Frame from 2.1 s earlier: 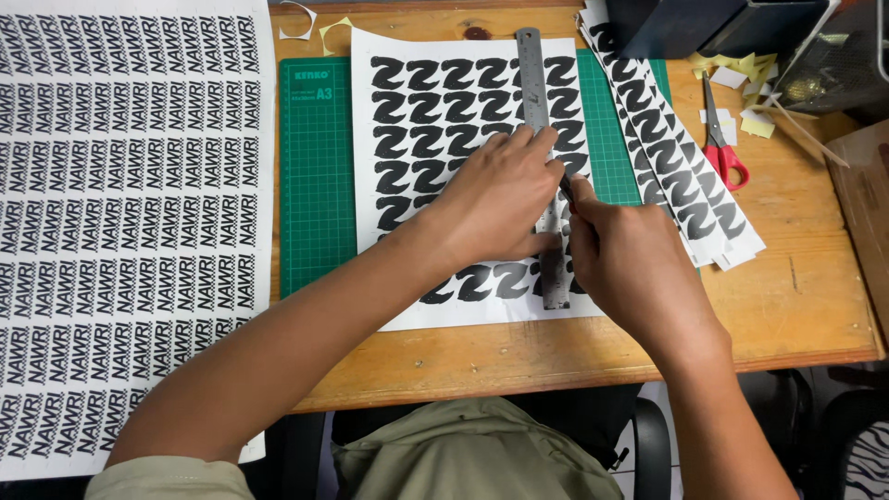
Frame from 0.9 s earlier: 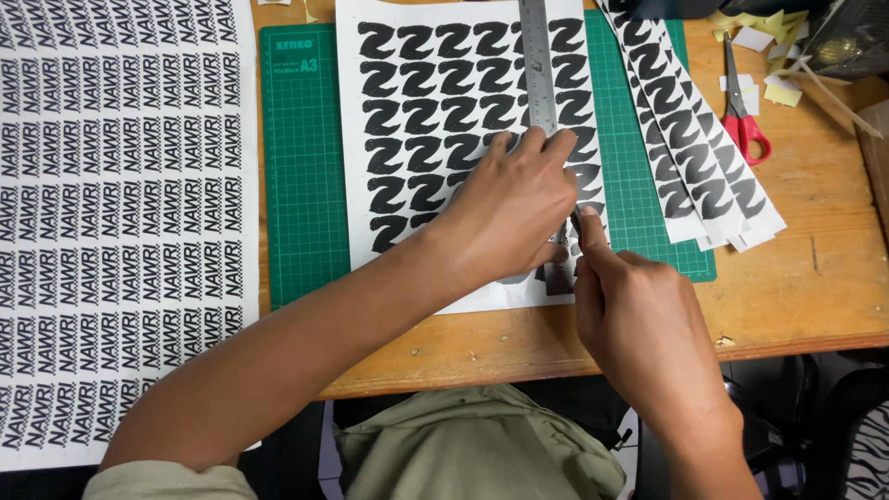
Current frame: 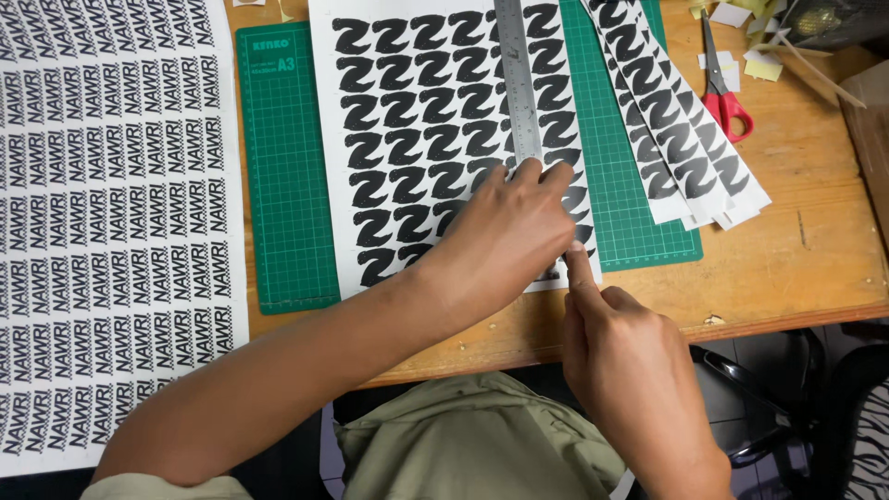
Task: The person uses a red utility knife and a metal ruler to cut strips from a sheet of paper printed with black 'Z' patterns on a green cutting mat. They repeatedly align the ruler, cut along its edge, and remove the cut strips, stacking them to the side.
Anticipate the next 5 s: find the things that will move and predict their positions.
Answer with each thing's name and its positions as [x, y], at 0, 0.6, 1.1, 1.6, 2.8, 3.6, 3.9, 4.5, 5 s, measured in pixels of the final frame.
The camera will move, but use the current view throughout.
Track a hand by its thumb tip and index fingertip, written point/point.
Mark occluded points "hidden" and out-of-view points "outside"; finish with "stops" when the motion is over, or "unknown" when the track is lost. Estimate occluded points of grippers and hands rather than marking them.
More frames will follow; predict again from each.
red utility knife: [569, 264] [578, 299] [579, 329] [685, 253] [664, 198] stops
paper sheet with black Z pattern: [447, 139] [452, 138] [450, 137] [453, 137] [441, 147] [437, 147] [437, 146] [439, 151] [439, 164]
paper strip with black Z pattern: hidden hidden hidden hidden [567, 116] [574, 117] [569, 117] [569, 126] [562, 145]
left hand: [534, 230]/[536, 241] [532, 222]/[543, 235] [533, 245]/[539, 232] [546, 216]/[521, 211] [534, 113]/[516, 36] [532, 114]/[514, 37] [533, 111]/[515, 24] [533, 124]/[516, 37] [540, 138]/[516, 42]
right hand: [573, 312]/[572, 250] [576, 346]/[578, 277] [576, 375]/[579, 309] [674, 290]/[682, 219] [565, 80]/[591, 15] [580, 72]/[574, 87] [578, 73]/[573, 91] [575, 81]/[571, 97] [591, 82]/[594, 100]

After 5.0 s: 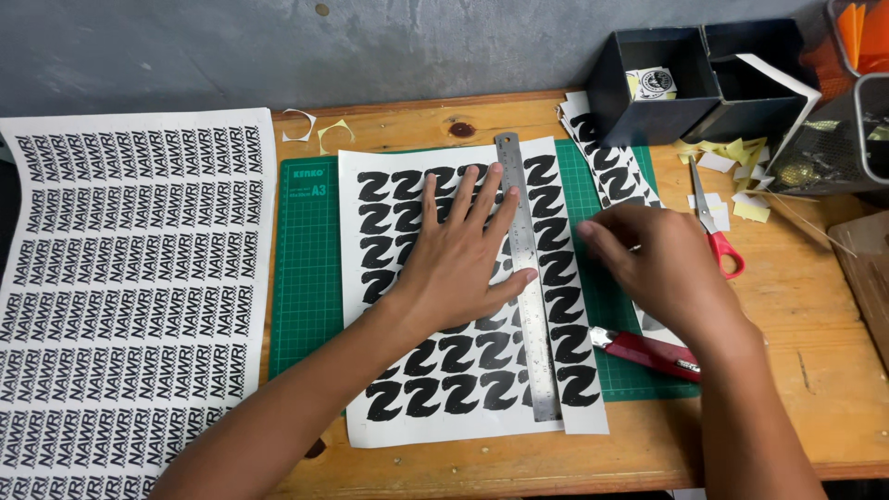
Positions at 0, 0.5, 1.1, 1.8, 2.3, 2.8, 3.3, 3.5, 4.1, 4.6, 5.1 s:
red utility knife: [660, 357] [642, 340] [539, 163] [520, 170] [529, 167] [524, 158] [515, 159] [512, 162] [596, 167] [595, 184] [589, 188]
metal ruler: [526, 269] [526, 269] [525, 272] [525, 273] [528, 275] [526, 273] [525, 273] [526, 274] [523, 274] [515, 283] [514, 283]
left hand: [538, 271]/[518, 188] [537, 273]/[515, 179] [535, 276]/[513, 184] [531, 279]/[514, 187] [529, 279]/[514, 187] [529, 280]/[515, 187] [527, 280]/[516, 185] [524, 281]/[516, 189] [543, 268]/[510, 192] [527, 265]/[530, 206] [527, 263]/[540, 200]
right hand: [583, 229]/[588, 241] [645, 362]/[652, 330] [546, 176]/[550, 144] [532, 188]/[535, 157] [541, 185]/[548, 153] [533, 173]/[539, 144] [527, 182]/[532, 149] [524, 189]/[529, 152] [594, 188]/[609, 161] [597, 209]/[615, 167] [575, 224]/[604, 191]

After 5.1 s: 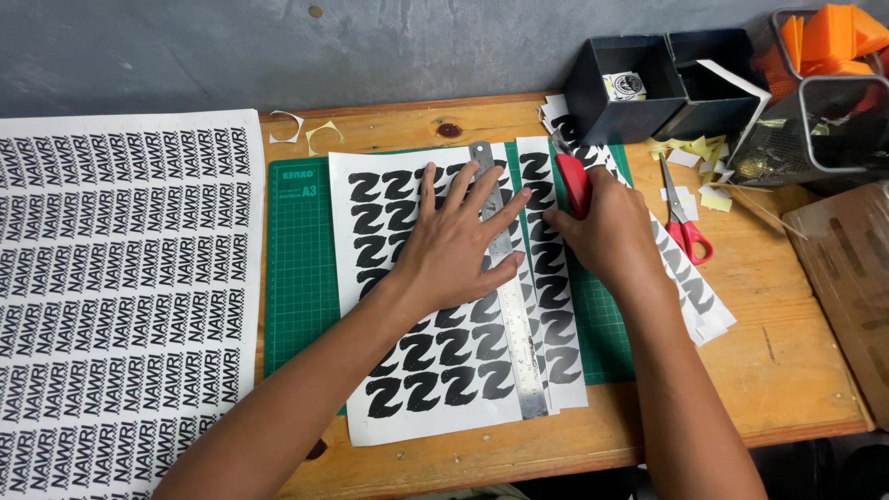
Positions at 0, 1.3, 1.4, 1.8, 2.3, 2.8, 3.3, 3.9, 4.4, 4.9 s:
red utility knife: [574, 182] [618, 152] [618, 152] [639, 162] [653, 172] [667, 164] [682, 167] [595, 206] [561, 206] [558, 206]
metal ruler: [506, 275] [511, 276] [509, 276] [512, 276] [512, 277] [511, 276] [511, 277] [512, 273] [535, 271] [524, 271]
paper sheet with black Z pattern: [436, 286] [440, 293] [438, 293] [439, 291] [439, 290] [439, 290] [439, 291] [442, 284] [468, 287] [467, 284]
paper strip with black Z pattern: [549, 264] [576, 243] [578, 247] [602, 230] [648, 244] [648, 239] [620, 236] [617, 176] stops
left hand: [518, 255]/[528, 195] [533, 236]/[533, 171] [534, 236]/[544, 186] [537, 252]/[551, 192] [535, 261]/[551, 203] [537, 262]/[550, 202] [539, 262]/[549, 212] [490, 311]/[473, 191] [531, 302]/[514, 188] [534, 289]/[517, 205]
right hand: [560, 217]/[584, 187] [566, 198]/[594, 175] [564, 199]/[593, 176] [606, 201]/[622, 187] [623, 218]/[635, 208] [624, 201]/[652, 192] [638, 200]/[682, 206] [575, 244]/[593, 234] [557, 246]/[567, 223] [551, 246]/[562, 220]

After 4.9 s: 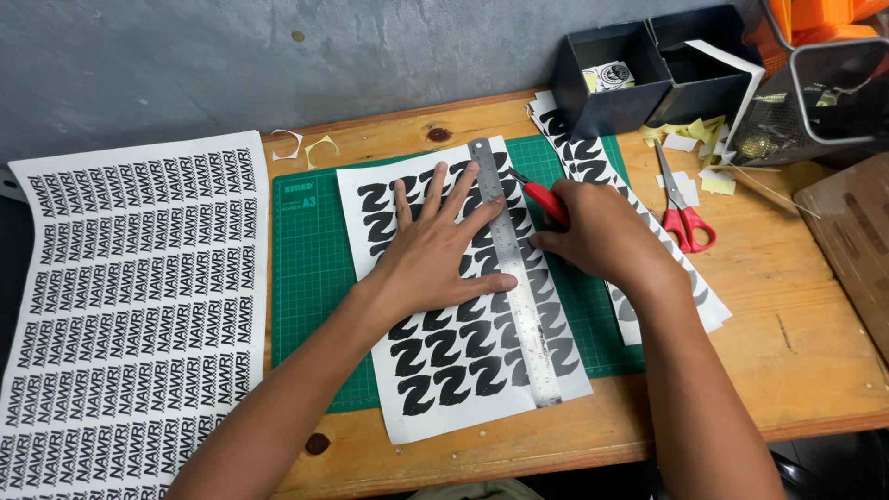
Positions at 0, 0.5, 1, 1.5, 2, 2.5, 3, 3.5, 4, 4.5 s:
red utility knife: [546, 201] [519, 212] [532, 199] [545, 184] stops
metal ruler: [511, 267] [495, 269] [490, 267] [492, 263] stops
left hand: [520, 284]/[503, 202] [497, 302]/[477, 178] [499, 300]/[469, 187] [497, 297]/[472, 185] [500, 294]/[475, 186] stops
right hand: [541, 241]/[552, 214] [511, 256]/[529, 217] [518, 236]/[543, 212] [526, 227]/[549, 209] stops

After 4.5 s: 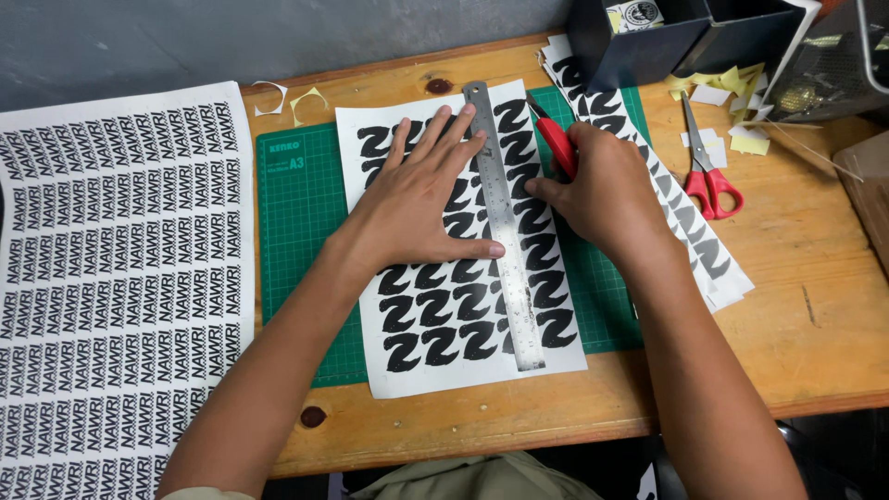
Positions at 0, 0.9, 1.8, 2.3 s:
red utility knife: [556, 144] [554, 399] stops
right hand: [539, 190]/[560, 165] [534, 377]/[542, 350] stops

